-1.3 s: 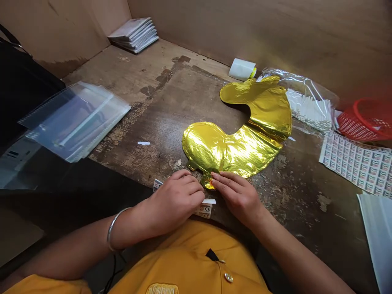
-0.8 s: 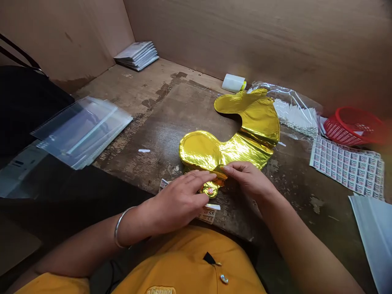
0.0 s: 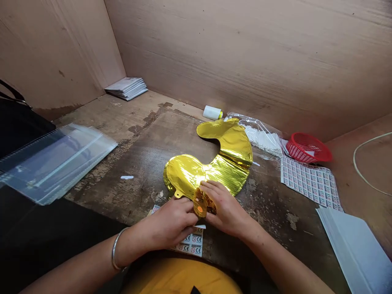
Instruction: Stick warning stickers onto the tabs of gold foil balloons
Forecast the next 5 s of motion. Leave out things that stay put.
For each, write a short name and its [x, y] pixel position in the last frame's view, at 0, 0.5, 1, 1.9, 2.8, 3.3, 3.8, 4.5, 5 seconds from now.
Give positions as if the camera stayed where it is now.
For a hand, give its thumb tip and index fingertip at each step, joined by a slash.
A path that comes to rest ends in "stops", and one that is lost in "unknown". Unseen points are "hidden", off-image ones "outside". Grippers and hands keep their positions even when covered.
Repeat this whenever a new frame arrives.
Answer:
sheet of CE warning stickers: [187, 238] [187, 238] [195, 239] [179, 262] [177, 264] [174, 263] [181, 256] stops
gold foil balloon: [217, 175] [235, 137] [233, 140] stops
left hand: [194, 227]/[191, 228] [195, 226]/[195, 226] [198, 225]/[195, 227] [196, 240]/[193, 244] [195, 240]/[193, 242] [192, 242]/[190, 240] [182, 232]/[184, 237] [183, 231]/[187, 234] [184, 230]/[187, 234]
right hand: [205, 210]/[197, 189] [248, 120]/[247, 128] [207, 222]/[205, 207] [203, 233]/[197, 231] [203, 236]/[198, 231] [203, 245]/[194, 242] [204, 199]/[204, 203] [199, 201]/[200, 205] [199, 202]/[199, 206]

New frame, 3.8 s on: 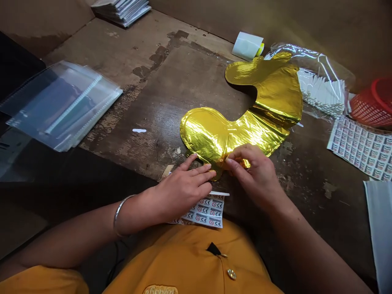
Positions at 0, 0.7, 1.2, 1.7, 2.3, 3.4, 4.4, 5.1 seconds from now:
gold foil balloon: [245, 134] [243, 134] [243, 134] [243, 133] [243, 133] [246, 131] [280, 83] [276, 87]
left hand: [203, 188]/[204, 193] [203, 187]/[207, 190] [204, 187]/[207, 190] [203, 187]/[206, 190] [204, 185]/[209, 188] [213, 187]/[210, 187] [212, 182]/[213, 185] [214, 193]/[210, 184]
right hand: [229, 159]/[228, 163] [222, 160]/[222, 165] [221, 162]/[222, 166] [220, 161]/[220, 164] [235, 147]/[234, 148] [226, 144]/[232, 155] [345, 33]/[325, 51] [231, 191]/[230, 193]

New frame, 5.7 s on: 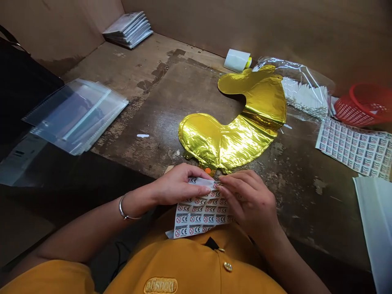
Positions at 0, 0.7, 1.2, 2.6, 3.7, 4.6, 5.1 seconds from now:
sheet of CE warning stickers: [201, 210] [199, 209] [197, 208] [197, 188] [197, 188] [199, 190] [205, 191]
gold foil balloon: [238, 142] [238, 142] [238, 142] [234, 135] [233, 134] [237, 136] [239, 131]
left hand: [211, 192]/[214, 186] [211, 191]/[213, 185] [209, 190]/[213, 184] [196, 186]/[197, 191] [194, 185]/[197, 191] [193, 187]/[196, 192] [208, 185]/[208, 188]
right hand: [223, 187]/[218, 182] [223, 185]/[221, 175] [224, 191]/[219, 187] [217, 158]/[217, 161] [209, 158]/[214, 155] [215, 164]/[215, 167] [226, 141]/[231, 153]

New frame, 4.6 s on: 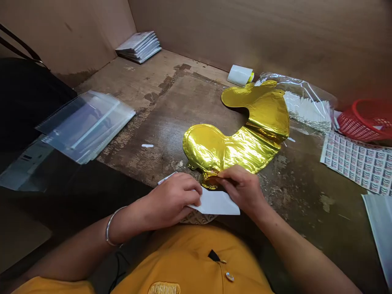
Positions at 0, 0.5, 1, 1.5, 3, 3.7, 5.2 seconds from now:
sheet of CE warning stickers: [202, 204] [208, 205] [208, 203] [209, 202] [220, 228] [216, 228] [217, 224]
gold foil balloon: [241, 150] [241, 146] [238, 148] [270, 108] [262, 109] stops
left hand: [196, 201]/[199, 206] [211, 199]/[211, 203] [208, 195]/[212, 199] [207, 196]/[212, 201] [222, 199]/[218, 199] [220, 197]/[220, 201] [215, 186]/[216, 202]
right hand: [218, 177]/[218, 180] [229, 155]/[234, 166] [229, 175]/[222, 174] [314, 68]/[304, 80] [225, 192]/[222, 185] [224, 199]/[215, 198] [222, 190]/[221, 190]

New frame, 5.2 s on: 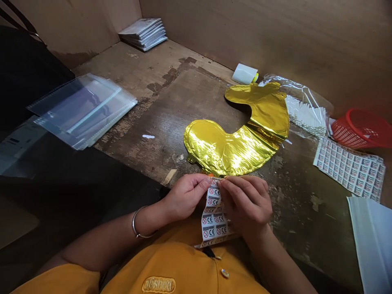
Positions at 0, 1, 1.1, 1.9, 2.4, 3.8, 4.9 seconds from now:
right hand: [222, 184]/[222, 184] [220, 188]/[217, 184] [220, 189]/[216, 184] [221, 184]/[217, 179] [219, 188]/[216, 183] stops

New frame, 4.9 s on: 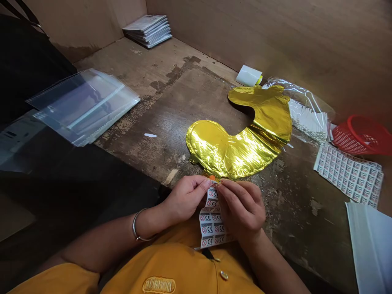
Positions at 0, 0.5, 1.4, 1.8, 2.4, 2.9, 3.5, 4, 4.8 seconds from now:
sheet of CE warning stickers: [214, 217] [215, 217] [216, 218] [217, 217] [216, 223] [215, 223] [217, 221] stops
left hand: [216, 180]/[212, 196] [216, 180]/[214, 196] [217, 180]/[212, 197] [216, 182]/[214, 197] [218, 192]/[216, 204] [217, 189]/[219, 199] [220, 193]/[218, 197] [223, 195]/[222, 201] [222, 194]/[219, 206]
right hand: [220, 192]/[216, 187] [220, 188]/[218, 188] [224, 187]/[222, 186] [223, 187]/[222, 187] [223, 188]/[220, 184] [222, 192]/[221, 185] [224, 194]/[224, 191] [228, 195]/[226, 191] [227, 199]/[223, 194]

